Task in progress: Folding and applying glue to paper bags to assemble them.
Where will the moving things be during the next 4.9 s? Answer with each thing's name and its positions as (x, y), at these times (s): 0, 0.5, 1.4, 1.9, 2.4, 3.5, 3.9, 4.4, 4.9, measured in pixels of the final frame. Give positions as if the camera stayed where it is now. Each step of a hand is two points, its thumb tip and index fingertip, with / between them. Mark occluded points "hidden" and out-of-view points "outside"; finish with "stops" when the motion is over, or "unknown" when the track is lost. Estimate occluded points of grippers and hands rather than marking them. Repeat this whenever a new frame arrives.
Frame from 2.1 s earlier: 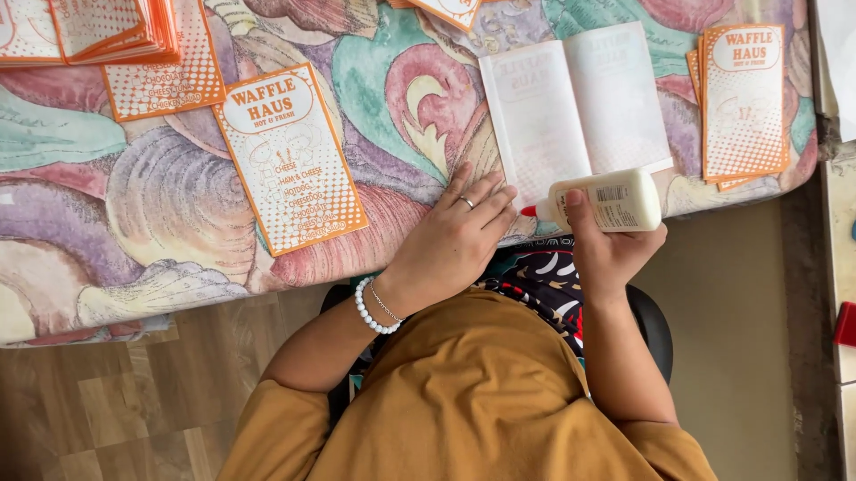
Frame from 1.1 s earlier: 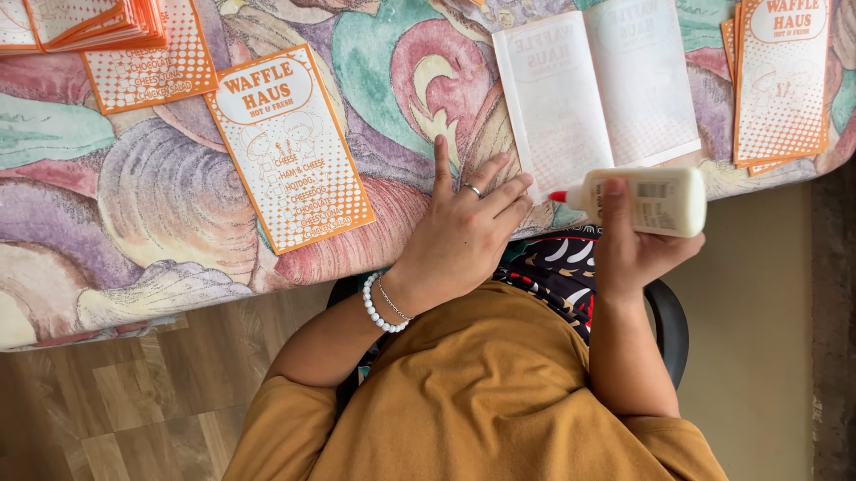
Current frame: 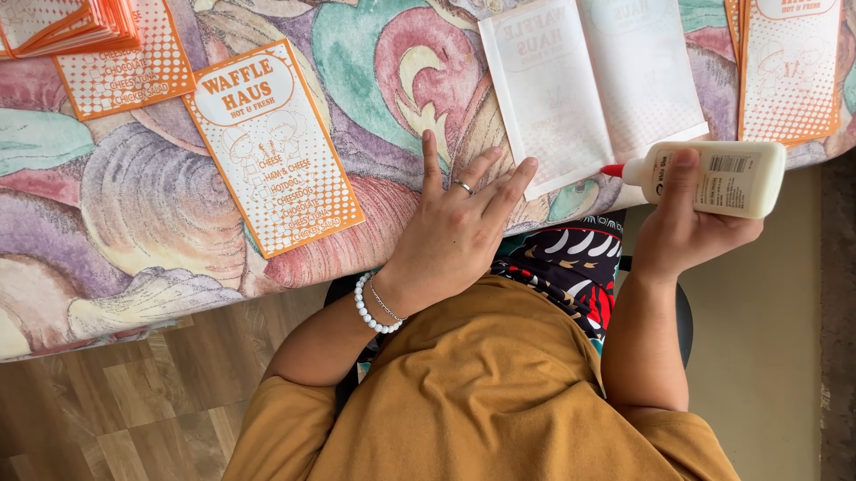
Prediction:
white glue bottle with red tip: (706, 178) (707, 180) (794, 206) (716, 160) (819, 202) (677, 184) (625, 190) (647, 191) (664, 187)
orange and white Waffle Haus paper bag: (593, 80) (594, 84) (617, 87) (597, 80) (584, 93) (569, 70) (564, 66) (565, 72) (562, 73)
left hand: (505, 212)/(533, 160) (505, 211)/(533, 158) (521, 195)/(568, 152) (548, 115)/(580, 104) (552, 149)/(586, 131) (522, 175)/(529, 140) (520, 182)/(531, 139) (527, 188)/(531, 137) (525, 187)/(529, 138)
right hand: (687, 151)/(707, 153) (687, 156)/(716, 164) (792, 185)/(819, 193) (700, 140)/(714, 139) (846, 183)/(826, 185) (652, 169)/(692, 165) (592, 176)/(632, 166) (613, 170)/(660, 178) (630, 166)/(687, 171)

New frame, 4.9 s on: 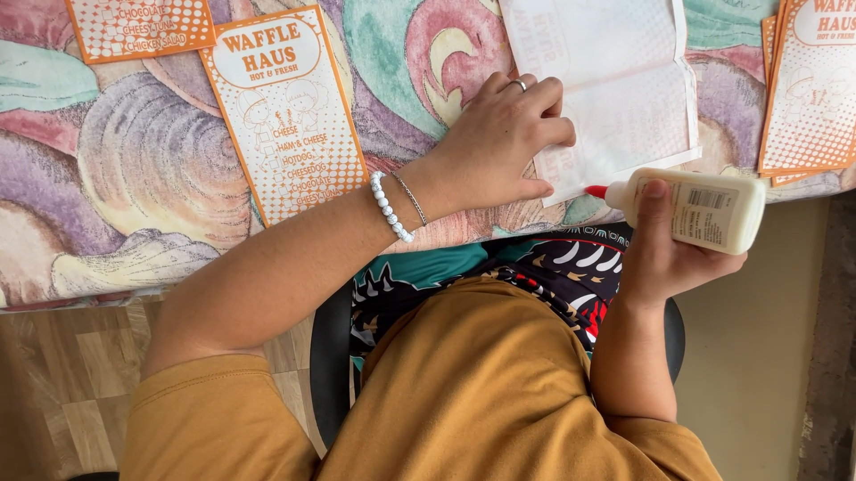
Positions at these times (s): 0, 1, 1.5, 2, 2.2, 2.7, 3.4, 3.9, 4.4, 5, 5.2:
white glue bottle with red tip: (690, 208) (748, 200) (746, 206) (755, 204) (774, 199) (773, 198) (793, 192) outside outside outside outside
orange and white Waffle Haus paper bag: (602, 83) (596, 83) (598, 83) (603, 88) (604, 84) (601, 80) (603, 84) (633, 83) (637, 99) (681, 82) (722, 151)
left hand: (548, 194)/(560, 145) (541, 192)/(552, 145) (542, 192)/(552, 146) (542, 191)/(558, 145) (541, 190)/(560, 145) (543, 194)/(562, 145) (544, 196)/(563, 147) (563, 109)/(565, 78) (563, 101)/outside (592, 76)/outside (589, 140)/(658, 49)
right hand: (658, 184)/(715, 195) (728, 178)/(791, 207) (733, 183)/(793, 214) (738, 180)/(801, 212) (758, 174)/(825, 200) (756, 171)/(818, 193) (799, 158)/(829, 176) outside outside outside outside

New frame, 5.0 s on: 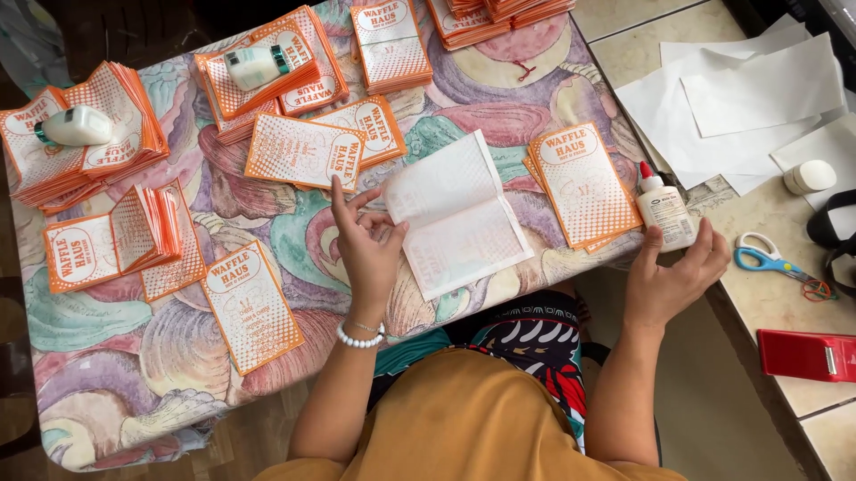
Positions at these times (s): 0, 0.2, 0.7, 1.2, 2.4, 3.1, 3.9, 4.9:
orange and white Waffle Haus paper bag: (457, 215) (480, 251) (500, 253) (477, 244) (462, 281) (422, 273) (429, 274) (462, 268)
left hand: (406, 227)/(340, 179) (412, 263)/(384, 222) (478, 257)/(453, 201) (466, 267)/(451, 242) (419, 257)/(420, 251) (407, 256)/(405, 255) (396, 263)/(395, 250) (381, 262)/(379, 259)
right hand: (660, 226)/(703, 221) (672, 246)/(701, 241) (624, 269)/(630, 262) (555, 260)/(621, 196) (513, 253)/(571, 201) (432, 247)/(436, 205) (450, 272)/(441, 197) (542, 229)/(599, 179)

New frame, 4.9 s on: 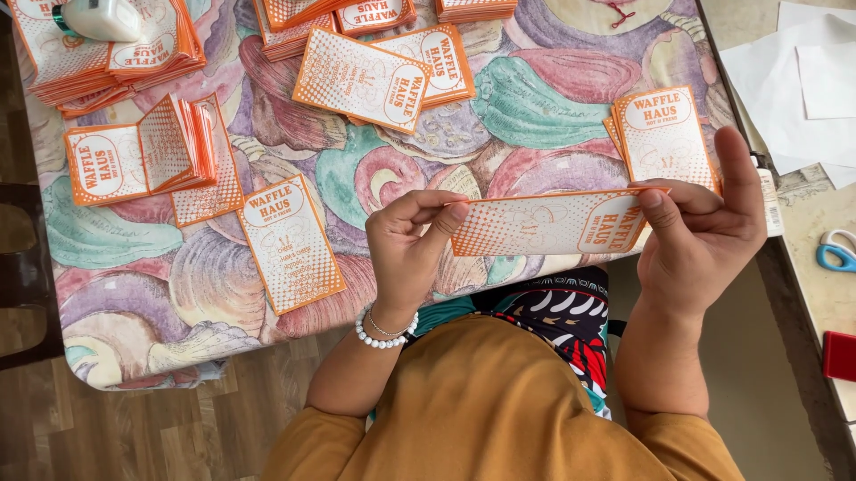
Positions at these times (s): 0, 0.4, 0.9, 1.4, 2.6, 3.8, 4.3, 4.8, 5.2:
orange and white Waffle Haus paper bag: (551, 223) (547, 223) (532, 214) (508, 218) (514, 214) (659, 164) (670, 140) (704, 136) (701, 139)
small stack of glued Waffle Haus bags: (663, 140) (663, 140) (663, 140) (663, 140) (663, 140) (656, 158) (667, 143) (693, 133) (694, 134)
left hand: (464, 205)/(460, 202) (460, 204)/(456, 197) (479, 238)/(487, 204) (489, 242)/(486, 210) (484, 240)/(487, 211) (634, 179)/(614, 158) (655, 155)/(608, 121) (642, 145)/(628, 161) (644, 143)/(631, 135)
right hand: (648, 190)/(730, 139) (635, 191)/(706, 141) (578, 173)/(599, 134) (498, 213)/(493, 185) (502, 216)/(495, 186) (669, 161)/(735, 103) (663, 142)/(710, 80) (681, 147)/(710, 131) (681, 152)/(705, 129)

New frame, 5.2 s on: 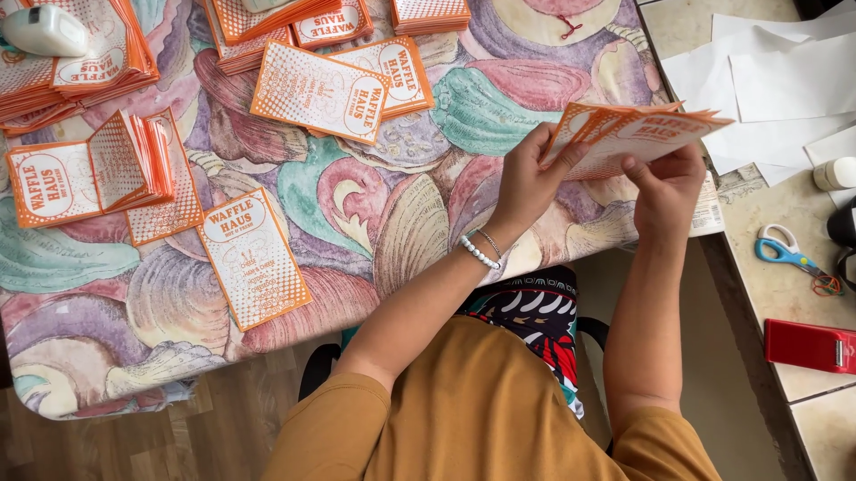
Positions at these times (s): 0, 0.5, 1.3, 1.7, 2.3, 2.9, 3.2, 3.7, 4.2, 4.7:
white glue bottle with red tip: (709, 207) (709, 207) (705, 174) (664, 228) (514, 212) (698, 168) (604, 208) (485, 259) (505, 268) (514, 268)
orange and white Waffle Haus paper bag: (642, 143) (605, 146) (598, 162) stops
orange and white Waffle Haus paper bag: (254, 258) (254, 258) (310, 236) (496, 199) (455, 191) (454, 207) (444, 209) (426, 204) (423, 208) (424, 211)
small stack of glued Waffle Haus bags: (634, 139) (604, 147) (597, 162) stops
left hand: (588, 148)/(578, 140) (463, 246)/(442, 197) (356, 274)/(351, 267) (477, 227)/(466, 231) (419, 288)/(426, 258) (399, 273)/(414, 257) (399, 280)/(408, 268) (403, 273)/(403, 272) stops
right hand: (626, 156)/(646, 133) (617, 162)/(644, 114) (699, 211)/(714, 203) (671, 250)/(657, 229) (514, 239)/(525, 211) (682, 207)/(671, 187) (642, 234)/(656, 219) (454, 257)/(483, 262) (458, 269)/(512, 252) (464, 260)/(502, 260)

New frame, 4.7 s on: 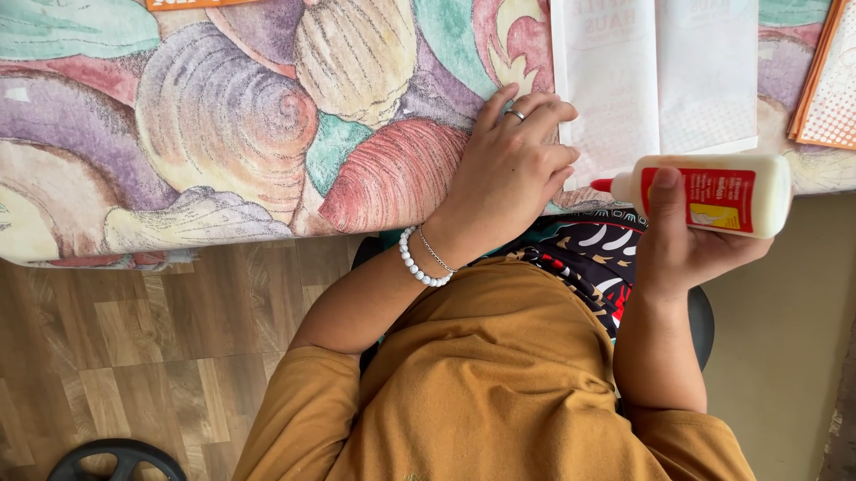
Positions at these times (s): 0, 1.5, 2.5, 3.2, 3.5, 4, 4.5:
white glue bottle with red tip: (704, 194) (766, 183) (816, 200) outside outside outside (680, 178)
orange and white Waffle Haus paper bag: (655, 77) (659, 100) (675, 102) (666, 99) (646, 98) (661, 51) (643, 44)
left hand: (569, 166)/(565, 168) (571, 163)/(571, 162) (575, 166)/(577, 160) (586, 131)/(608, 112) (605, 141)/(607, 112) (650, 100)/(667, 65) (579, 170)/(607, 112)
right hand: (666, 169)/(730, 181) (738, 155)/(808, 177) (810, 170)/(855, 198) outside outside outside (645, 157)/(705, 159)

